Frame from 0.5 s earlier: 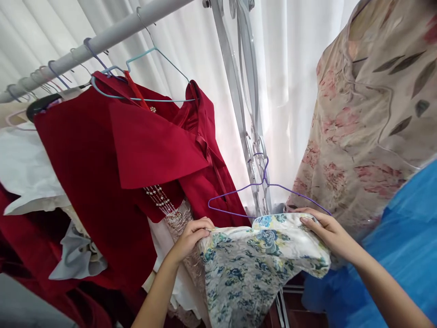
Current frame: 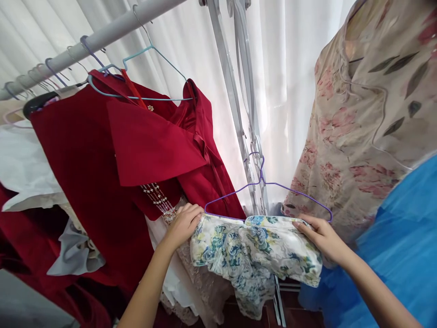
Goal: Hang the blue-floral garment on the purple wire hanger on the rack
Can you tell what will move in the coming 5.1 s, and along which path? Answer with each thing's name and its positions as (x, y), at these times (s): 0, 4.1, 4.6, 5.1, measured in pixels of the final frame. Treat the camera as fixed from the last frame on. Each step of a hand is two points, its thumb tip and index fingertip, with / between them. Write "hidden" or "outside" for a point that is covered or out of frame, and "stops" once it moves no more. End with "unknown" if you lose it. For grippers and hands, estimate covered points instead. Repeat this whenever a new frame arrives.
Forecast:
blue-floral white garment: (253, 253) hidden (259, 267) (255, 261)

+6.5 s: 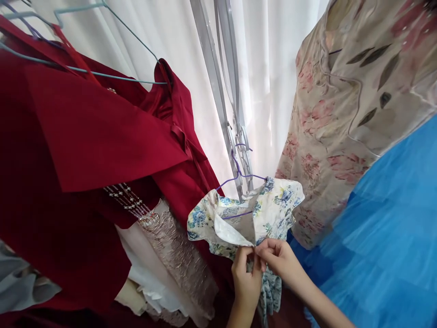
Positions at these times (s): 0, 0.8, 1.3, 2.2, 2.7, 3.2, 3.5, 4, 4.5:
blue-floral white garment: (244, 230) (254, 240) (249, 238) (254, 244) (249, 231) (278, 266) (296, 288) (268, 249) (253, 243)
left hand: (255, 255)/(257, 260) (266, 269)/(268, 275) (259, 271)/(262, 279) (240, 215)/(241, 203) (189, 187)/(191, 190) unknown
right hand: (254, 249)/(259, 260) (269, 267)/(270, 277) (252, 213)/(259, 227) (255, 209)/(254, 215) (262, 234)/(265, 240) (269, 244)/(267, 259) (286, 258)/(284, 262) (279, 206)/(276, 205) (270, 209)/(270, 215)

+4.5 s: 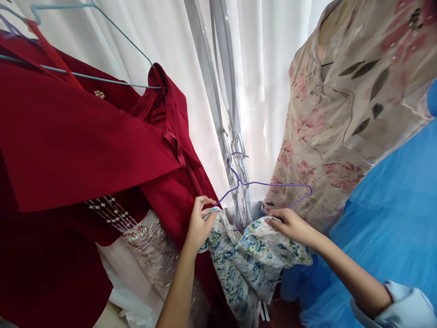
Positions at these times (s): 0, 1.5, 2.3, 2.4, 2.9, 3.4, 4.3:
blue-floral white garment: (251, 260) (244, 276) (242, 286) (243, 277) (250, 256) (242, 244) (253, 244)
purple wire hanger: (244, 193) (207, 213) (228, 206) (231, 205) (255, 197) stops
left hand: (216, 213)/(213, 206) (199, 224)/(199, 220) unknown

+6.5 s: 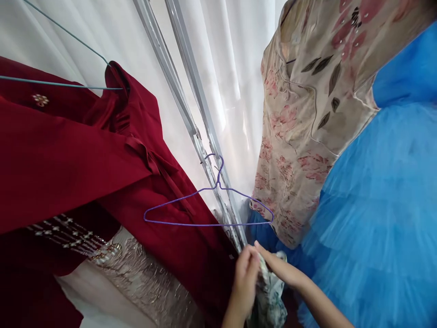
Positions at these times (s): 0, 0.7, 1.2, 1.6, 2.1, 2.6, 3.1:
blue-floral white garment: (270, 293) (311, 307) (279, 269) (265, 254) (246, 246) (242, 253) (244, 256)
left hand: (255, 255)/(257, 263) (283, 324)/(288, 316) (275, 302)/(276, 276) (265, 310)/(264, 284) (198, 261)/(193, 272) (165, 225)/(170, 223) (163, 233)/(165, 223)
right hand: (255, 248)/(257, 269) (330, 289)/(328, 287) (267, 188)/(268, 189) (247, 207)/(246, 209) (265, 201)/(249, 189) (264, 202)/(250, 190) (263, 208)/(248, 192)

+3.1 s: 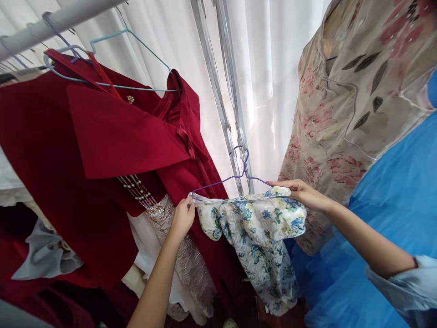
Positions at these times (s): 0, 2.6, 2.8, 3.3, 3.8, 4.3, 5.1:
blue-floral white garment: (256, 235) (246, 239) (249, 234) (239, 231) (240, 222) (241, 224) (249, 226)
right hand: (280, 197)/(268, 183) (263, 270)/(260, 265) (253, 262)/(255, 266) (253, 250)/(256, 259) (244, 253)/(250, 261) (246, 207)/(249, 217) (246, 199)/(250, 207)

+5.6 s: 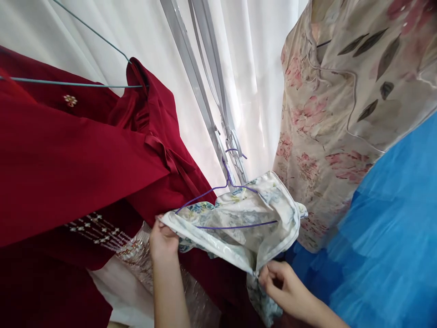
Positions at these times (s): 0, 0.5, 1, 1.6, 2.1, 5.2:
blue-floral white garment: (242, 232) (288, 270) (313, 315) (279, 274) (242, 253) (244, 246)
purple wire hanger: (229, 199) (229, 199) (229, 199) (229, 199) (234, 196) (245, 195)
right hand: (262, 277)/(267, 288) (279, 259)/(278, 285) outside (270, 190)/(273, 195) (276, 196)/(284, 199) (263, 277)/(267, 288)

